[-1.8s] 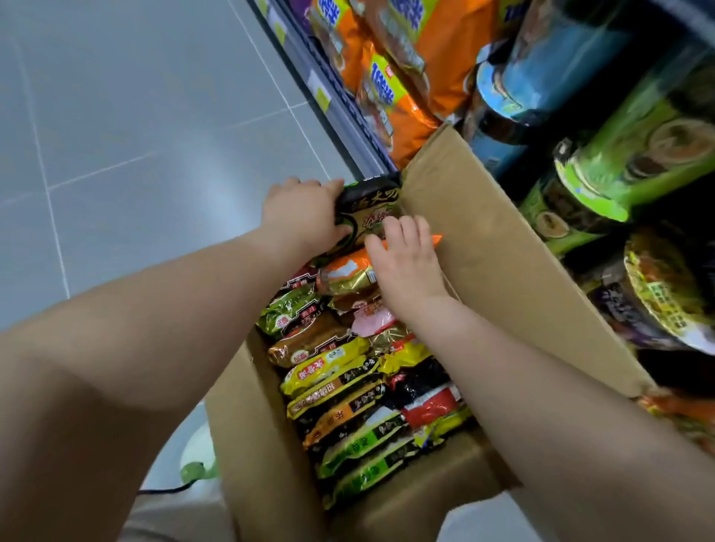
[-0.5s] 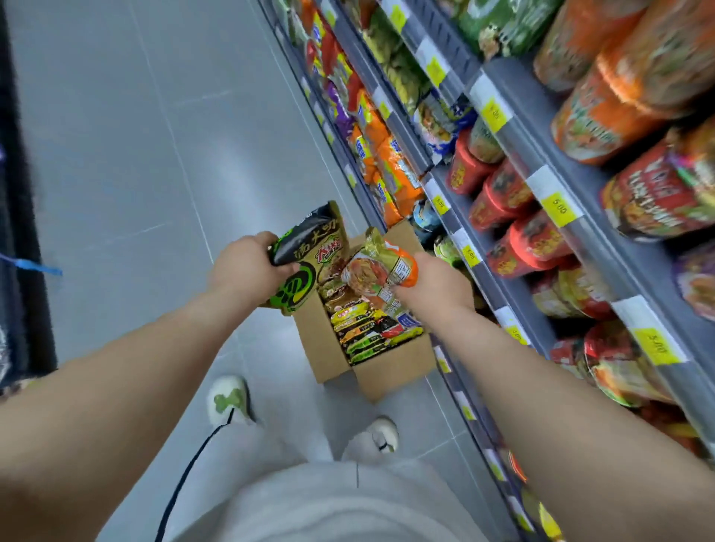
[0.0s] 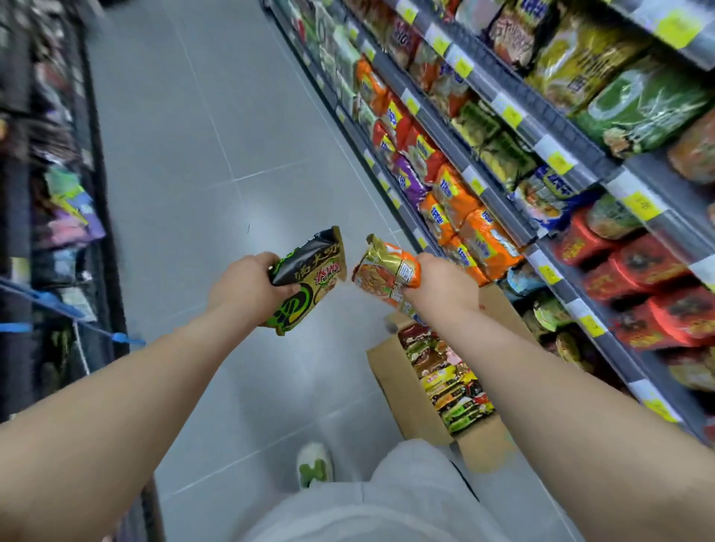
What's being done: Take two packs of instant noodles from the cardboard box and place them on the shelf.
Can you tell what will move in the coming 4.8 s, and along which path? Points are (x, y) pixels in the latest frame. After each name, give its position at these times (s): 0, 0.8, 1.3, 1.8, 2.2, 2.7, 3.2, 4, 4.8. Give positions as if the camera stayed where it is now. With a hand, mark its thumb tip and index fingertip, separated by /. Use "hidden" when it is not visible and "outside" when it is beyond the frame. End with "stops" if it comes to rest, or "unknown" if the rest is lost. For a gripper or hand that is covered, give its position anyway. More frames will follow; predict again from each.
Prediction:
black and olive noodle pack with green logo: (305, 277) (218, 44) outside outside outside outside outside outside outside
orange noodle pack with blue lettering: (388, 273) (274, 29) outside outside outside outside outside outside outside
left hand: (300, 282)/(283, 268) (218, 62)/(202, 57) outside outside outside outside outside outside outside
right hand: (410, 284)/(415, 273) (300, 48)/(303, 43) outside outside outside outside outside outside outside

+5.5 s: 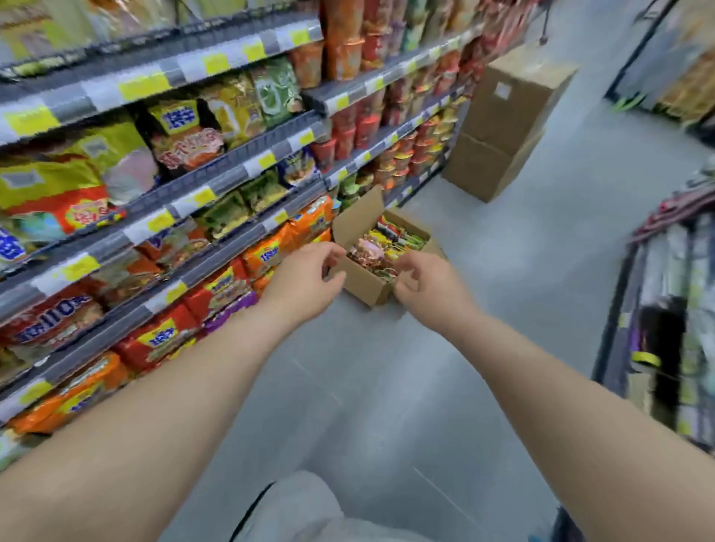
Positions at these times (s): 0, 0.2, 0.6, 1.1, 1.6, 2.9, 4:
left hand: (343, 272)/(345, 252) (407, 225)/(410, 212) (464, 156)/(465, 152) (506, 124)/(503, 121) (479, 90)/(475, 88) (442, 161)/(437, 167) (413, 243)/(410, 248)
right hand: (399, 278)/(396, 267) (457, 236)/(451, 225) (508, 167)/(507, 162) (543, 127)/(537, 124) (508, 84)/(501, 83) (429, 144)/(422, 150) (410, 236)/(407, 241)

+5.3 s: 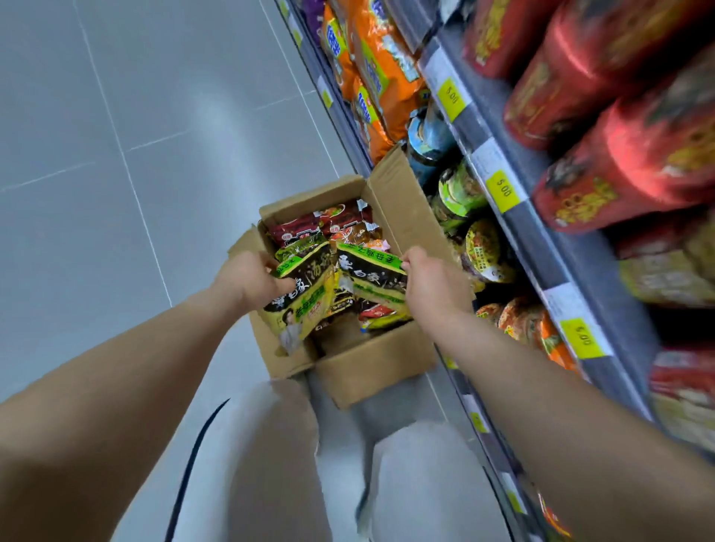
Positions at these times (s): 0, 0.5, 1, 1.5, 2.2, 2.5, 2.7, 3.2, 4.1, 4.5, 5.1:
green, black and yellow noodle pack: (302, 293) (149, 226) outside hidden hidden hidden hidden hidden hidden hidden hidden
green, black and yellow noodle pack: (372, 276) (410, 96) hidden hidden hidden hidden hidden hidden hidden hidden hidden
left hand: (293, 279)/(278, 271) (32, 193)/(25, 152) unknown
right hand: (415, 269)/(408, 258) (625, 49)/(570, 59) unknown

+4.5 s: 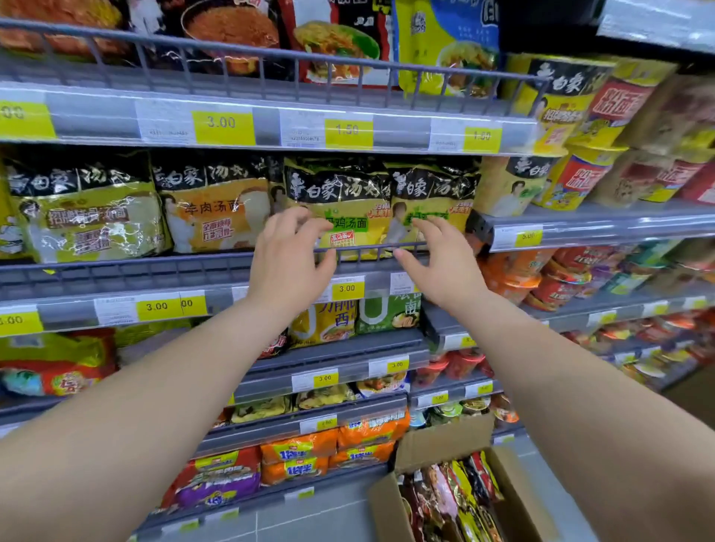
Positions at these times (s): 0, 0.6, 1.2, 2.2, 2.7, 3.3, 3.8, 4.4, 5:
yellow and black noodle pack: (486, 536) (486, 536) (486, 536) (486, 536) (486, 536) (486, 536) (485, 529) (477, 523) (492, 522)
orange and black noodle pack: (496, 533) (496, 533) (496, 533) (496, 533) (496, 533) (496, 533) (504, 539) (521, 523) (523, 514)
left hand: (330, 246)/(326, 223) (572, 476)/(577, 451) outside (666, 395)/(651, 385) (604, 476)/(592, 475) outside outside/(479, 538) (493, 535)/(476, 538) (502, 536)/(490, 538)
right hand: (398, 248)/(415, 220) (651, 532)/(641, 514) outside (682, 373)/(663, 368) (599, 429)/(579, 426) (533, 507)/(517, 505) (501, 517)/(488, 525) (508, 501)/(508, 512) (518, 491)/(513, 498)

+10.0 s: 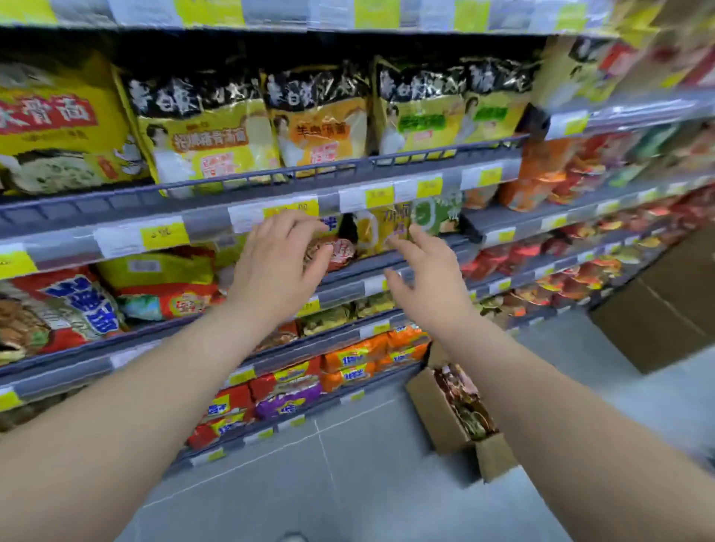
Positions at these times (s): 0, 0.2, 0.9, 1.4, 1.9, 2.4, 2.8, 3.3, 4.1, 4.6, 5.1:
brown noodle pack with black label: (485, 413) (485, 413) (485, 413) (485, 413) (485, 413) (485, 413) (485, 413) (485, 413) (483, 406) (489, 399) (581, 359)
yellow noodle pack with red label: (497, 408) (497, 408) (497, 408) (497, 408) (497, 408) (497, 408) (497, 408) (497, 408) (514, 404) (517, 391) (573, 327)
left hand: (327, 247)/(322, 232) (465, 308)/(448, 290) (713, 365)/(706, 352) (663, 255)/(657, 248) (614, 243)/(600, 236) (584, 318)/(567, 318) (562, 369)/(549, 372) (503, 405)/(488, 406) (496, 408)/(478, 415) (500, 403)/(480, 404) (591, 358)/(564, 361)
right hand: (388, 269)/(394, 240) (515, 337)/(518, 314) outside (697, 277)/(688, 270) (633, 240)/(616, 234) (586, 291)/(566, 288) (555, 331)/(541, 332) (513, 392)/(498, 395) (510, 394)/(510, 398) (517, 375)/(513, 382) (576, 313)/(563, 314)

